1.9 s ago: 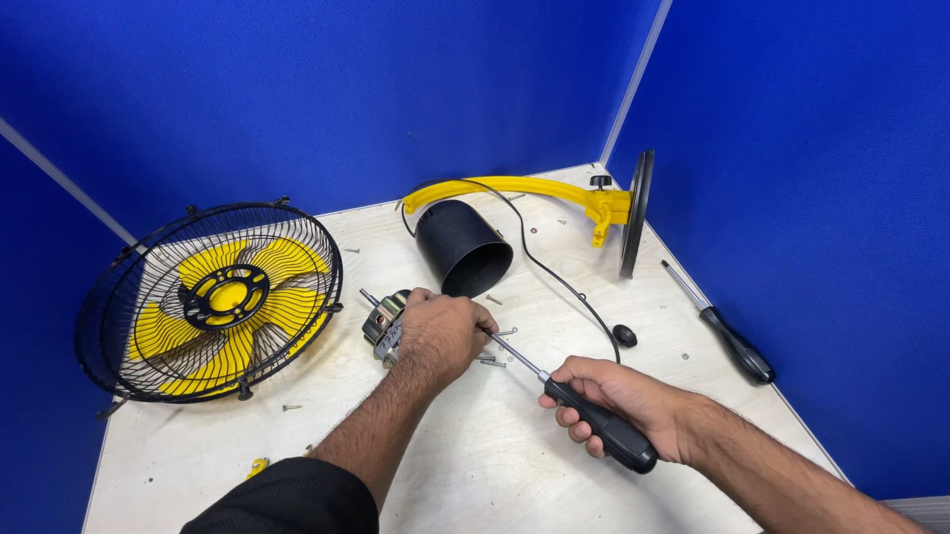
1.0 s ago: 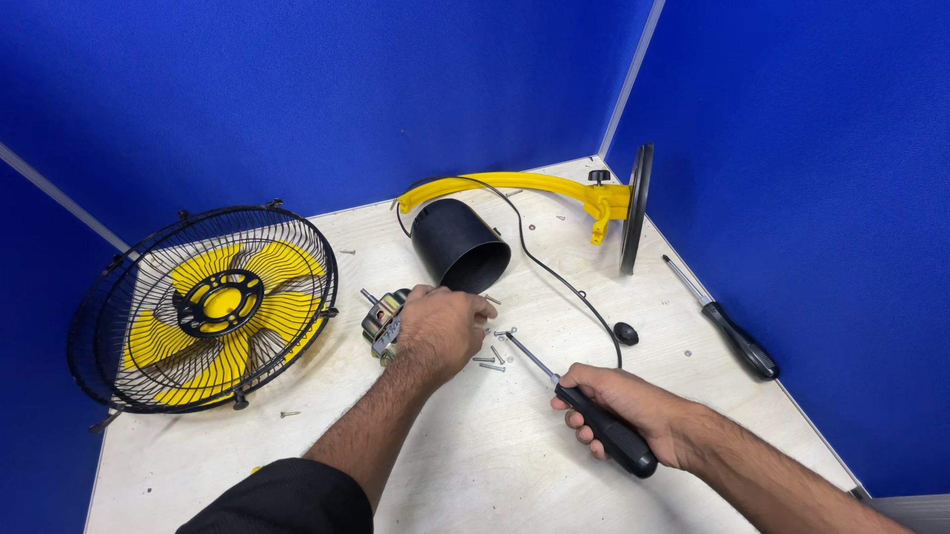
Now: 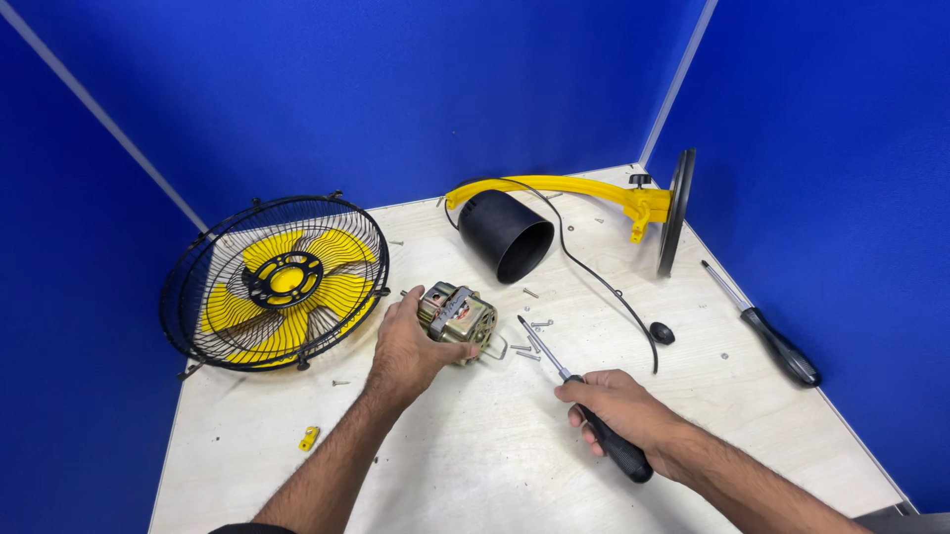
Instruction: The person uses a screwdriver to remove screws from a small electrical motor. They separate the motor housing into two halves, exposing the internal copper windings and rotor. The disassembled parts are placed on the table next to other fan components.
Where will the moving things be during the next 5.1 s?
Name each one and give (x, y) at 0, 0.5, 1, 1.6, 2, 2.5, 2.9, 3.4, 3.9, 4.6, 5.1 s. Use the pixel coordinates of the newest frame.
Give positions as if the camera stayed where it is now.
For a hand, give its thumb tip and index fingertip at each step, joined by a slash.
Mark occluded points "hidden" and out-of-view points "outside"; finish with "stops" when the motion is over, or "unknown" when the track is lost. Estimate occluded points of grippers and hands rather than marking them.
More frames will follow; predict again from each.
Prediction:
black-handled screwdriver: (582, 398) (584, 415) (584, 431) (558, 432) stops
brass rear motor housing with bracket: (472, 322) (475, 319) (474, 315) (481, 340) (474, 350) (474, 365) (486, 362) (505, 357) (514, 362) (539, 361) (535, 360)
brass front motor cover: (436, 304) (437, 310) (440, 303) (455, 316) (434, 337) (430, 357) (447, 354) (447, 345) (434, 339) (426, 324) (426, 318)
motor core with copper windings and shaft: (451, 311) (455, 313) (454, 307) (468, 328) (452, 345) (451, 361) (468, 356) (484, 352) (491, 357) (518, 351) (513, 352)
left hand: (478, 355)/(416, 294) (475, 346)/(430, 312) (477, 343)/(421, 284) (477, 377)/(442, 312) (463, 403)/(419, 338) (445, 325)/(444, 349) (458, 321)/(462, 350) (445, 310)/(449, 343) (422, 306)/(432, 336) (409, 336)/(413, 344) (437, 328)/(437, 340)
right hand: (561, 395)/(566, 411) (571, 409)/(575, 423) (583, 445)/(590, 435) (504, 352)/(525, 326) (456, 363)/(487, 330) (459, 383)/(473, 348) (465, 385)/(487, 349) (482, 389)/(511, 336) (490, 393)/(522, 338) (511, 382)/(542, 326) (511, 381)/(538, 329)

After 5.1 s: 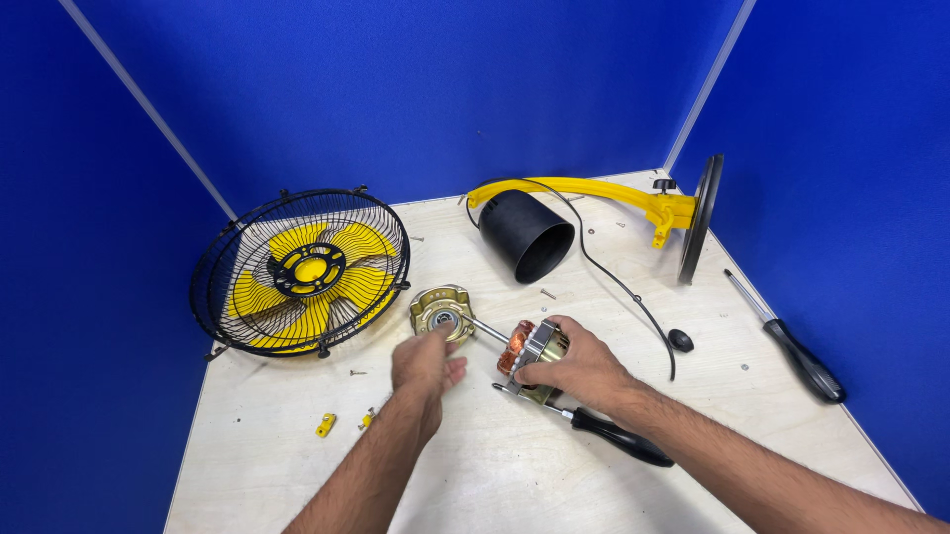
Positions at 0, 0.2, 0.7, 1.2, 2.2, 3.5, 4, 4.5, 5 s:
brass rear motor housing with bracket: (548, 360) (544, 357) (534, 355) (534, 356) (528, 344) (520, 349) (521, 358) (521, 364) (531, 371)
motor core with copper windings and shaft: (525, 352) (521, 349) (509, 354) (507, 359) (501, 344) (490, 325) (475, 340) (471, 342) (465, 352)
left hand: (451, 325)/(450, 337) (498, 324)/(490, 351) (519, 324)/(521, 366) (518, 325)/(515, 361) (500, 316)/(499, 340) (488, 306)/(493, 325) (461, 314)/(469, 338) (464, 314)/(462, 337) (453, 330)/(453, 349)
right hand: (523, 380)/(551, 330) (519, 380)/(546, 330) (515, 390)/(529, 327) (517, 389)/(528, 324) (513, 379)/(522, 336) (517, 310)/(513, 353) (514, 321)/(517, 352) (512, 330)/(518, 355) (508, 394)/(546, 345)

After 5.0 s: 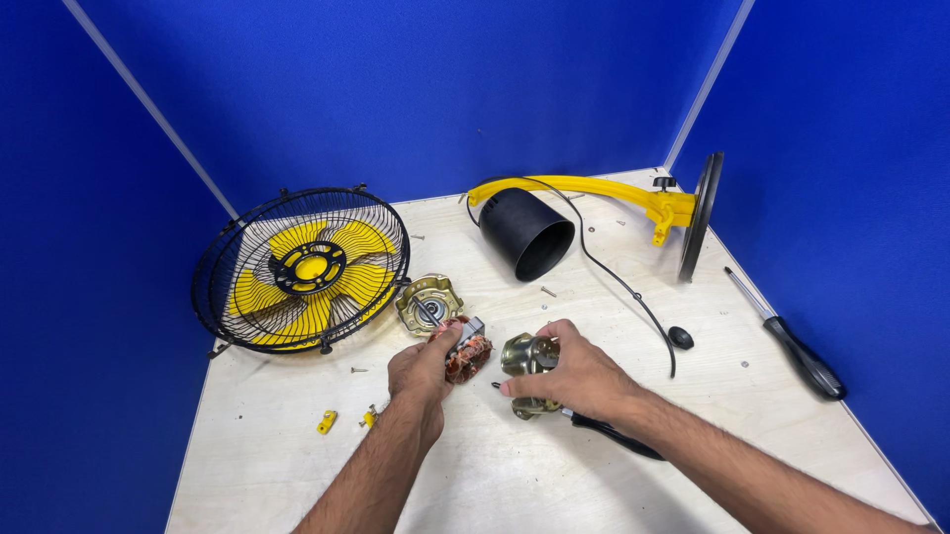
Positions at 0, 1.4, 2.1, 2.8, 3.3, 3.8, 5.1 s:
black-handled screwdriver: (583, 421) (588, 410) (573, 367) (565, 349) stops
brass rear motor housing with bracket: (531, 371) (487, 315) (445, 286) stops
left hand: (454, 330)/(453, 349) (480, 305)/(489, 312) (442, 274)/(446, 280) (430, 268)/(441, 280) (442, 280)/(442, 272) (449, 283)/(447, 271) (454, 285)/(447, 280)
right hand: (508, 393)/(546, 344) (601, 431)/(604, 421) (574, 376)/(573, 408) (560, 363)/(573, 394) (573, 338)/(546, 372) (569, 343)/(547, 372) (562, 364)/(583, 387)

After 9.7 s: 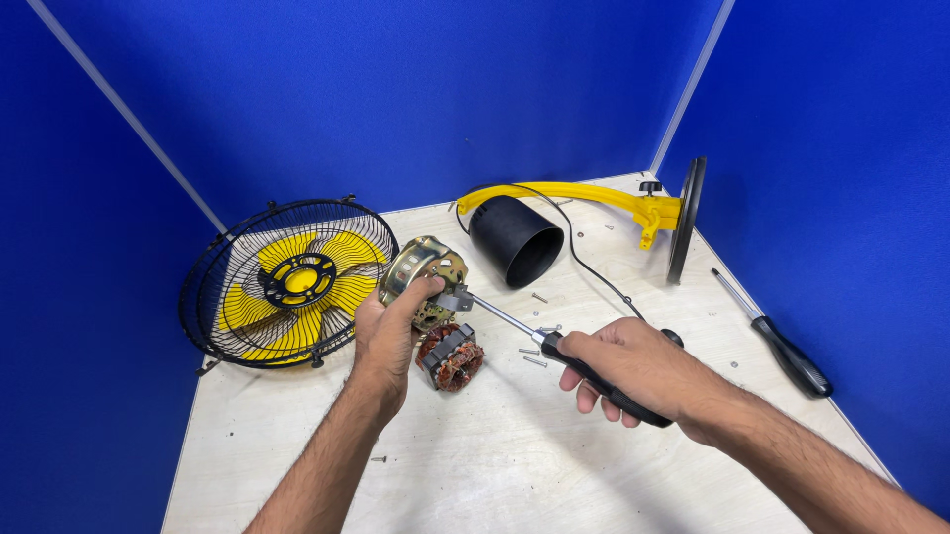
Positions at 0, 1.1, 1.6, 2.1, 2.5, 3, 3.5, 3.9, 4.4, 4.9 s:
black-handled screwdriver: (560, 349) (555, 347) (557, 346) (563, 352) (584, 377) (584, 377) (583, 378) (579, 378) (583, 391) (568, 302)
brass rear motor housing with bracket: (423, 282) (419, 283) (419, 286) (423, 290) (429, 294) (430, 291) (465, 280) (481, 292) (476, 288) (487, 288)
left hand: (435, 286)/(430, 283) (429, 287)/(425, 286) (425, 283)/(423, 288) (428, 276)/(428, 290) (435, 275)/(431, 294) (435, 270)/(428, 293) (465, 262)/(458, 275) (510, 274)/(477, 281) (499, 285)/(479, 287) (506, 286)/(495, 291)
right hand: (559, 351)/(577, 392) (556, 352)/(571, 381) (551, 356)/(577, 385) (558, 363)/(574, 386) (582, 378)/(594, 406) (585, 378)/(589, 402) (578, 348)/(571, 377) (562, 345)/(557, 369) (567, 370)/(567, 393) (523, 305)/(517, 302)

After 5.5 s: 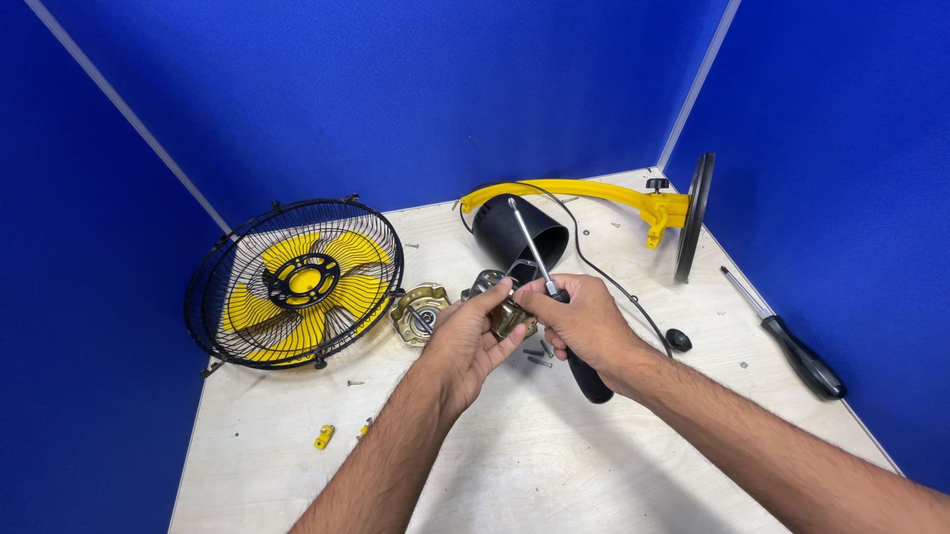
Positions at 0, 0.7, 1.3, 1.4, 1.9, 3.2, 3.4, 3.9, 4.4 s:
black-handled screwdriver: (560, 298) (607, 343) (618, 339) (612, 327) (560, 331) (572, 338) (573, 338) (570, 339) (563, 334)
brass rear motor housing with bracket: (500, 303) (493, 307) (480, 299) (478, 298) (456, 291) (451, 298) (452, 303) (448, 299) (444, 300)
left hand: (506, 282)/(510, 301) (485, 290)/(486, 299) (479, 278)/(476, 284) (480, 280)/(478, 287) (457, 277)/(461, 280) (465, 294)/(465, 295) (463, 300)/(463, 302) (458, 295)/(460, 298) (457, 295)/(457, 297)
right hand: (520, 299)/(519, 309) (583, 346)/(588, 358) (600, 328)/(597, 326) (600, 314)/(592, 313) (540, 333)/(546, 358) (552, 355)/(566, 365) (554, 352)/(573, 369) (555, 334)/(573, 375) (555, 361)/(576, 366)

